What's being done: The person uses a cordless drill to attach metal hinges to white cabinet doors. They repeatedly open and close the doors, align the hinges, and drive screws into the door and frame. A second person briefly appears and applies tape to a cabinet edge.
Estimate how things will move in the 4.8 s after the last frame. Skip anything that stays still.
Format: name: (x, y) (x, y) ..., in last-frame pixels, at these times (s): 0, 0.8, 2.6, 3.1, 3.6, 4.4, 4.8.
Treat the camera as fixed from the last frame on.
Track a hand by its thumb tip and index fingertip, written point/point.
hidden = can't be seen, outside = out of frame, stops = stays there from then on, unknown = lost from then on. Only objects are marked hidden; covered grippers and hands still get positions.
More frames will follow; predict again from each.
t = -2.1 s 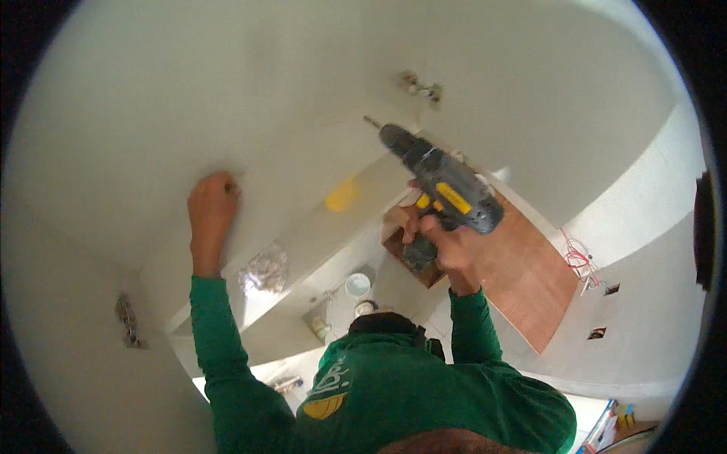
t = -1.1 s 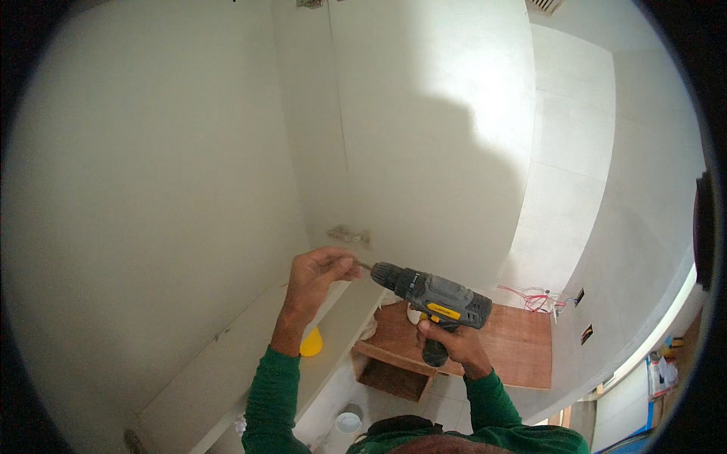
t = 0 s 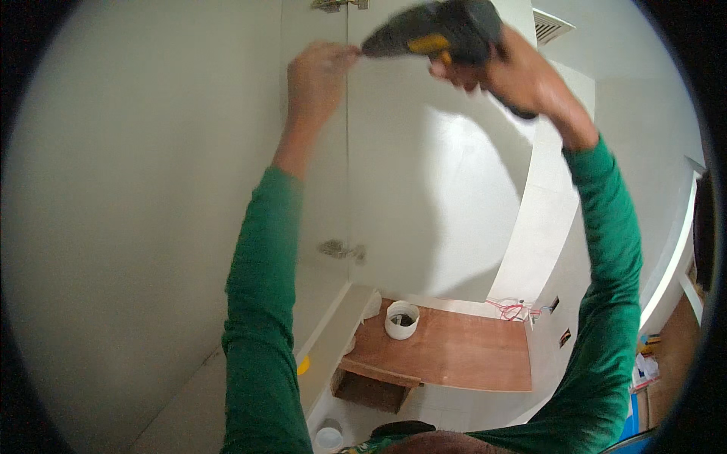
grey and yellow cordless drill: (441, 32) hidden (315, 2) outside hidden hidden hidden
left hand: (353, 58)/(353, 53) (335, 12)/(335, 9) unknown
right hand: (437, 70)/(444, 65) outside outside outside outside stops

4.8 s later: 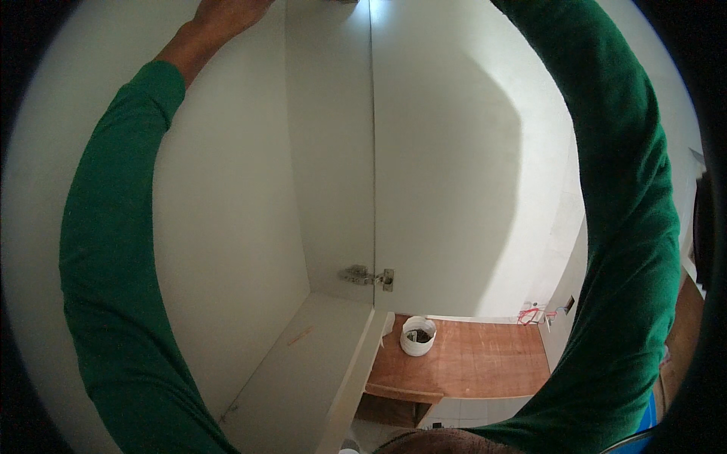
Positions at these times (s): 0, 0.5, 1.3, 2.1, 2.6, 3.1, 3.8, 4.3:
grey and yellow cordless drill: hidden hidden hidden hidden hidden (532, 347) (464, 384) (401, 445)

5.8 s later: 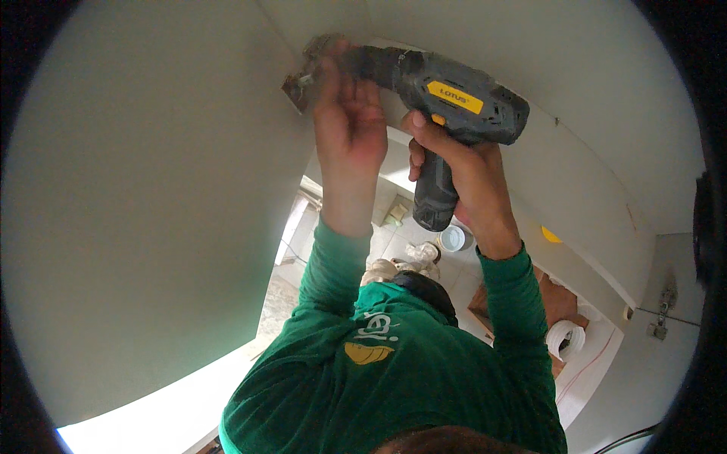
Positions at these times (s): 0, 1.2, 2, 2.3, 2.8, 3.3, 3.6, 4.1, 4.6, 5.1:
grey and yellow cordless drill: (448, 100) (441, 82) (437, 78) (441, 83) (435, 79) (433, 81) (432, 81) (424, 87) (542, 225) (557, 319)
left hand: (322, 63)/(341, 45) (416, 37)/(432, 55) (387, 92)/(385, 88) (394, 87)/(394, 89) (398, 97)/(393, 91) (406, 102)/(393, 91) (407, 105)/(391, 90) (390, 96)/(380, 84) (530, 106)/(553, 108) (518, 90)/(527, 83)
right hand: (414, 120)/(412, 120) (548, 37)/(530, 12) (399, 104)/(402, 103) (404, 112)/(406, 111) (400, 108)/(402, 109) (398, 107)/(399, 109) (397, 108)/(393, 107) (390, 104)/(392, 108) (500, 247)/(487, 232) (520, 330)/(521, 318)

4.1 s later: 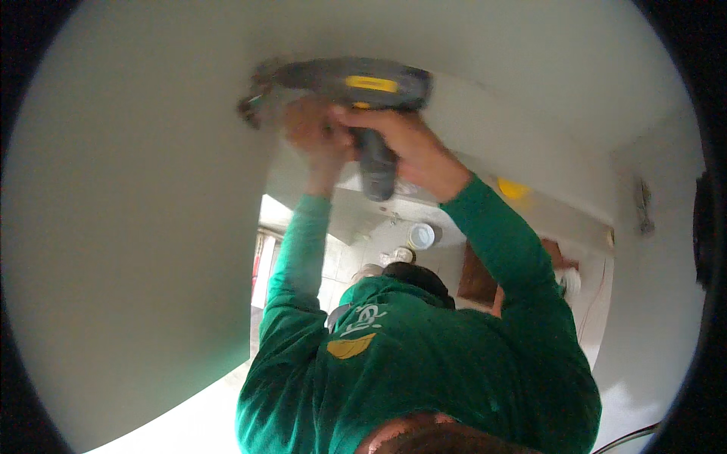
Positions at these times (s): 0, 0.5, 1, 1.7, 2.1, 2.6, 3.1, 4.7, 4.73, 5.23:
grey and yellow cordless drill: (363, 89) (497, 167) (544, 250) (535, 252) (541, 269) (537, 268) (542, 268) (613, 49) (604, 6) hidden
left hand: (333, 109)/(321, 101) (458, 82)/(479, 78) (444, 73)/(451, 65) (496, 68)/(497, 62) (507, 121)/(521, 127) (535, 147)/(546, 154) (554, 156)/(562, 165) outside unknown
right hand: (338, 110)/(340, 114) (468, 193)/(452, 188) (514, 267)/(510, 258) (505, 255)/(508, 247) (518, 265)/(517, 259) (519, 259)/(518, 254) (526, 252)/(517, 252) (573, 55)/(565, 48) (568, 9)/(557, 8) unknown

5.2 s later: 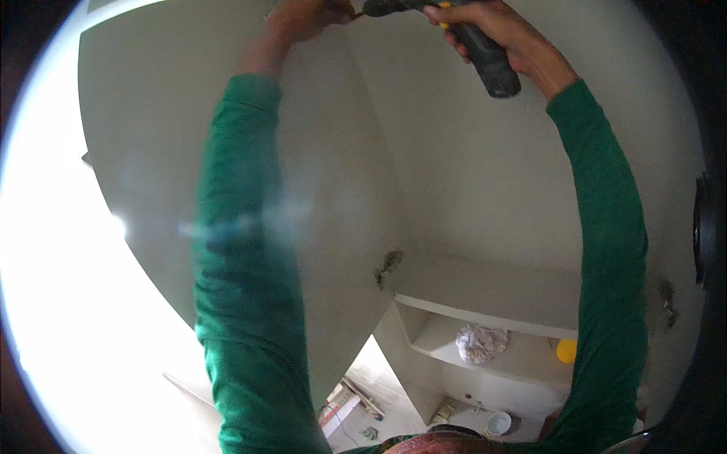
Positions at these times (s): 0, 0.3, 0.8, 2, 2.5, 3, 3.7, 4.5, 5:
grey and yellow cordless drill: (454, 17) (441, 18) (376, 1) outside outside outside outside (395, 11) (396, 11)
left hand: (342, 15)/(344, 13) outside (274, 16)/(290, 13) outside outside outside (443, 79)/(398, 54) unknown
right hand: (429, 15)/(440, 27) outside outside outside outside outside (353, 5)/(365, 14) (356, 3)/(365, 6) (355, 5)/(367, 8)

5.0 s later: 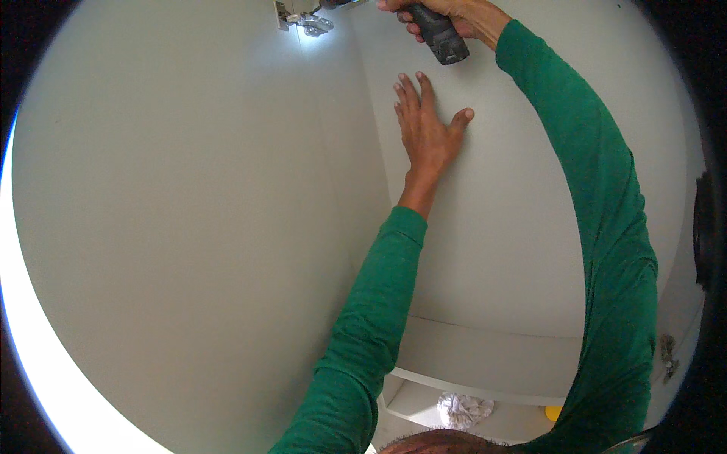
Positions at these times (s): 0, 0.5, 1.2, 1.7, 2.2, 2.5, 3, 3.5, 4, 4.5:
grey and yellow cordless drill: (432, 23) (444, 30) (450, 40) (435, 10) (599, 269) (601, 389) outside outside outside outside
white cabinet door: (176, 216) (176, 216) (176, 216) (176, 216) (176, 216) (218, 335) (216, 360) (451, 337) (455, 343) (488, 338)
right hand: (385, 7)/(398, 13) (388, 5)/(401, 13) (391, 16)/(403, 21) outside/(383, 1) (590, 175)/(575, 151) (578, 418)/(591, 405) outside outside outside outside

